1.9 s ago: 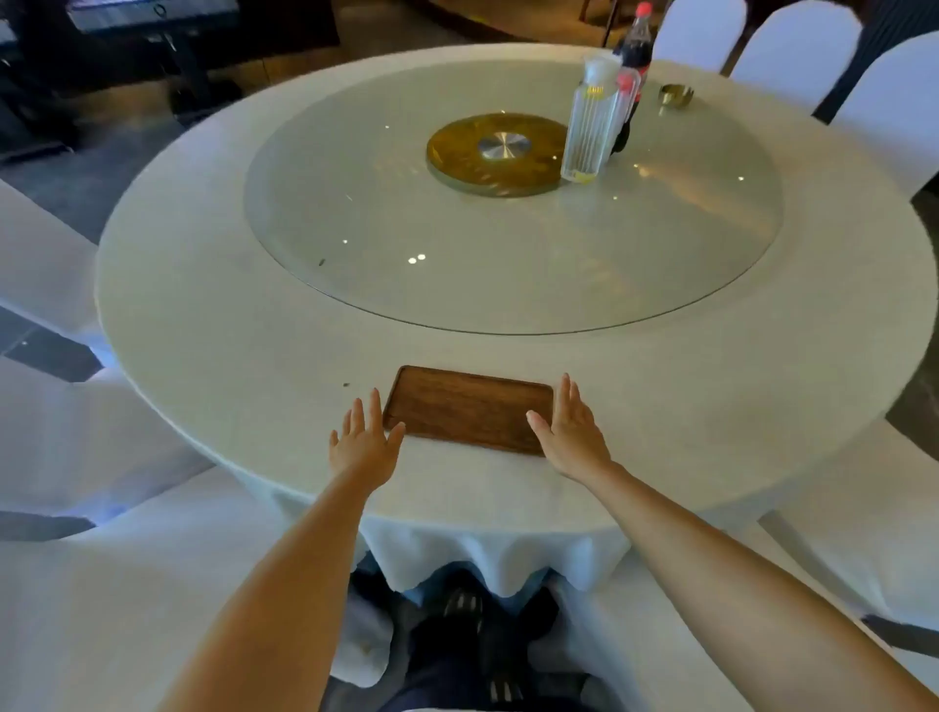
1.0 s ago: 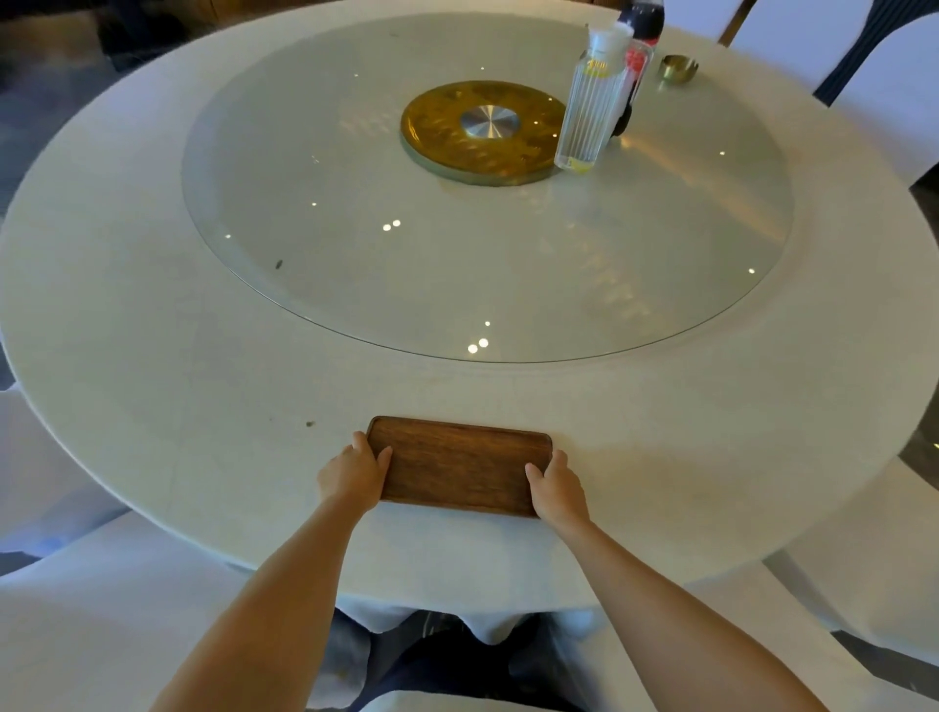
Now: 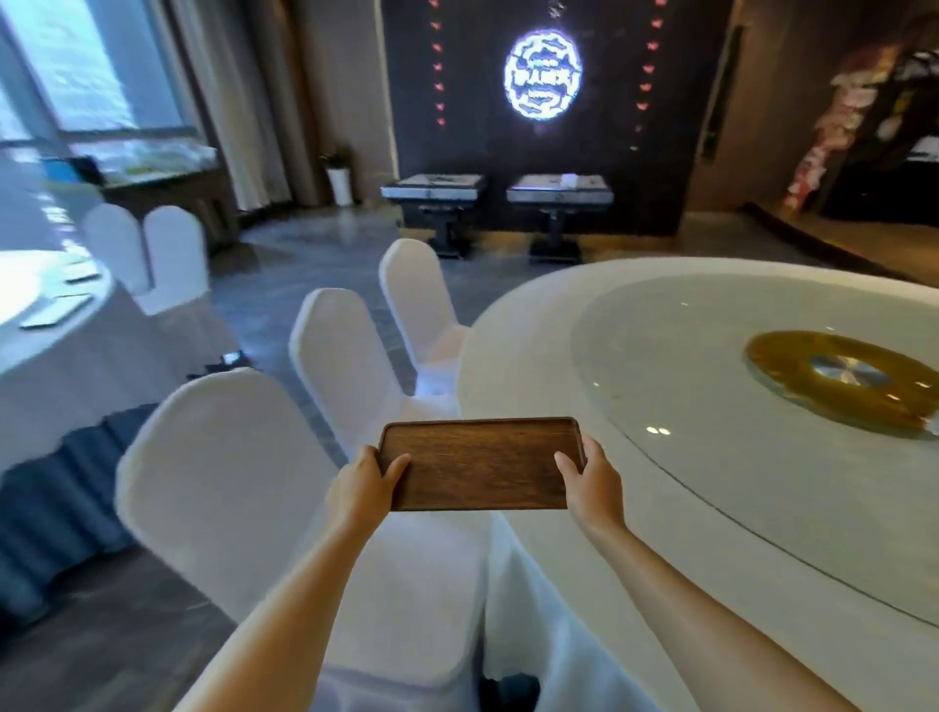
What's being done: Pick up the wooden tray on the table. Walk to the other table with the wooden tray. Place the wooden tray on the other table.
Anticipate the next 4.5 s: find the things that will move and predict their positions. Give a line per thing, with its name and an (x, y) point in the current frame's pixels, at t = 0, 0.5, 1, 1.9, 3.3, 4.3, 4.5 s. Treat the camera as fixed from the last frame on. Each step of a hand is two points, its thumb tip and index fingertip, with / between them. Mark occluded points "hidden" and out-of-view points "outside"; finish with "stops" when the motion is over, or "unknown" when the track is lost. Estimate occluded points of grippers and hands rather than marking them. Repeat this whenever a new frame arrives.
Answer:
dark wooden tray: (480, 464) (49, 542) outside outside (47, 279) (56, 303) (57, 304)
left hand: (402, 449)/(378, 461) outside outside outside (7, 289)/outside (22, 320)/(27, 323) (24, 322)/(28, 323)
right hand: (561, 452)/(576, 435) (156, 497)/(188, 472) outside outside/(13, 333) (74, 265)/(76, 266) (68, 290)/(73, 298) (68, 291)/(75, 298)

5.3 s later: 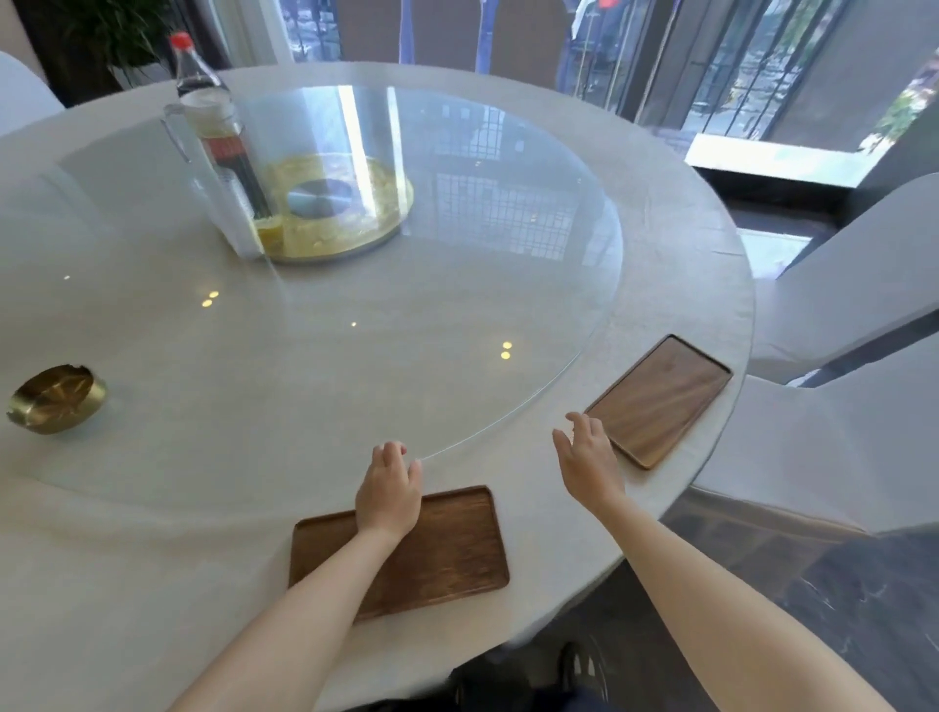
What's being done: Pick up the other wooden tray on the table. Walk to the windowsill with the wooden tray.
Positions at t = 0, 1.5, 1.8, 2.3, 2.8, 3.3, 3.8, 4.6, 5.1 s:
dark wooden tray: (411, 552) (411, 552) (411, 552) (411, 552) hidden hidden hidden (724, 511) outside
lighter wooden tray with diagonal grain: (659, 401) (655, 403) (615, 399) (441, 471) (399, 554) (400, 556) (398, 551) (739, 465) outside
left hand: (410, 457)/(399, 452) (602, 419)/(569, 426) (553, 413)/(519, 415) (352, 478)/(321, 472) (299, 553)/(278, 541) (301, 558)/(276, 546) (344, 555)/(295, 562) (690, 434)/(631, 440) outside
right hand: (560, 429)/(566, 417) (700, 364)/(710, 372) (668, 363)/(680, 370) (514, 440)/(528, 425) (474, 525)/(492, 492) (477, 530)/(492, 496) (466, 543)/(495, 521) (840, 503)/(824, 501) outside

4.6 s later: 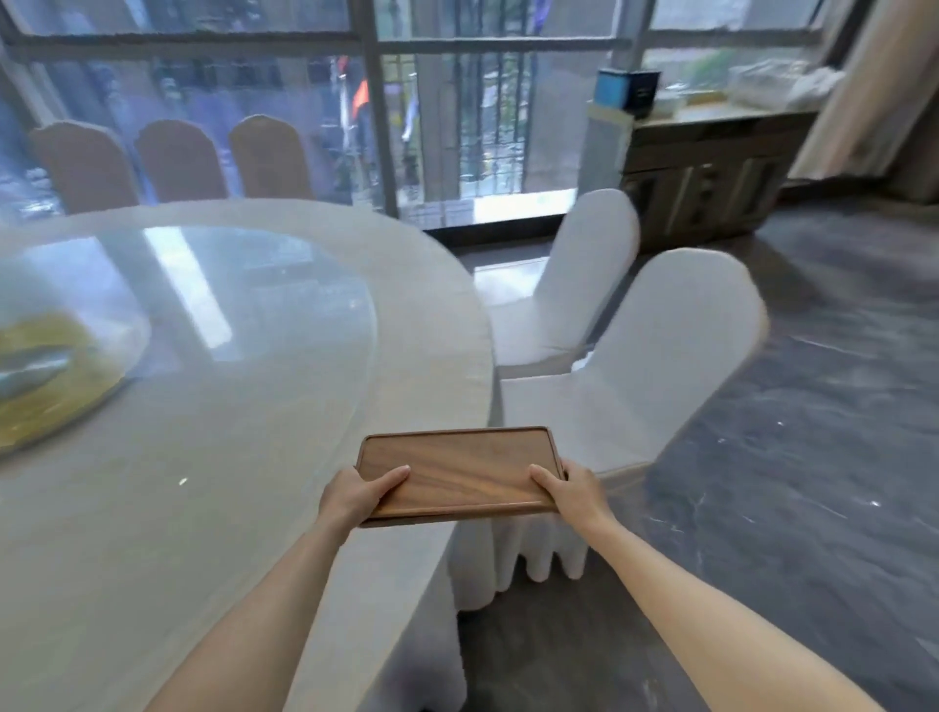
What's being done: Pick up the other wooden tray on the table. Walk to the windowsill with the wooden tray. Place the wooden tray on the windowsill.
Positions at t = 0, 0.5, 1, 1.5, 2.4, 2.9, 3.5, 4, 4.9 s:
dark wooden tray: (459, 517) (725, 377) (856, 317) (900, 236) (874, 165) (832, 133) (794, 116) (754, 109) (705, 103)
lighter wooden tray with diagonal grain: (459, 471) (728, 347) (863, 292) (907, 216) (872, 153) (830, 123) (789, 108) (750, 103) (700, 99)
left hand: (414, 463)/(383, 489) (685, 328)/(649, 343) (826, 274)/(785, 286) (875, 201)/(836, 217) (860, 144)/(831, 159) (815, 117)/(797, 128) (780, 104)/(765, 114) (743, 98)/(729, 108) (694, 96)/(685, 104)
right hand: (531, 466)/(532, 468) (810, 355)/(804, 361) outside/(938, 310) outside (914, 151)/(906, 158) (864, 116)/(860, 121) (812, 103)/(808, 108) (768, 99)/(763, 103) (712, 97)/(712, 101)

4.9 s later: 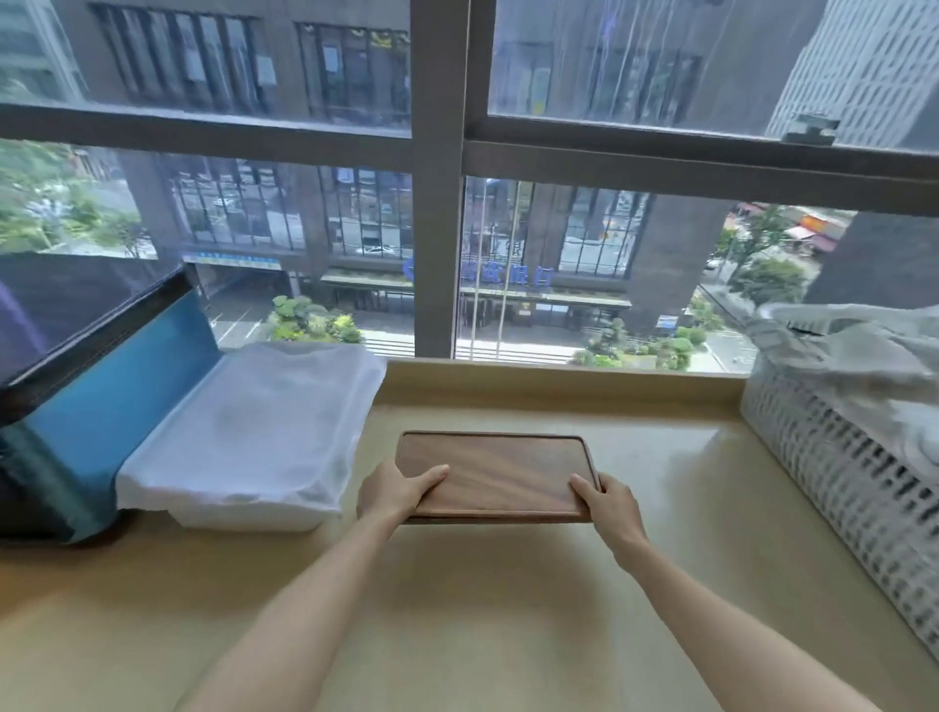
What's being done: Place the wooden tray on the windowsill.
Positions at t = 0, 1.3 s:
lighter wooden tray with diagonal grain: (494, 474) (509, 412)
left hand: (448, 464)/(415, 478) (471, 398)/(434, 409)
right hand: (574, 478)/(571, 496) (567, 406)/(578, 419)

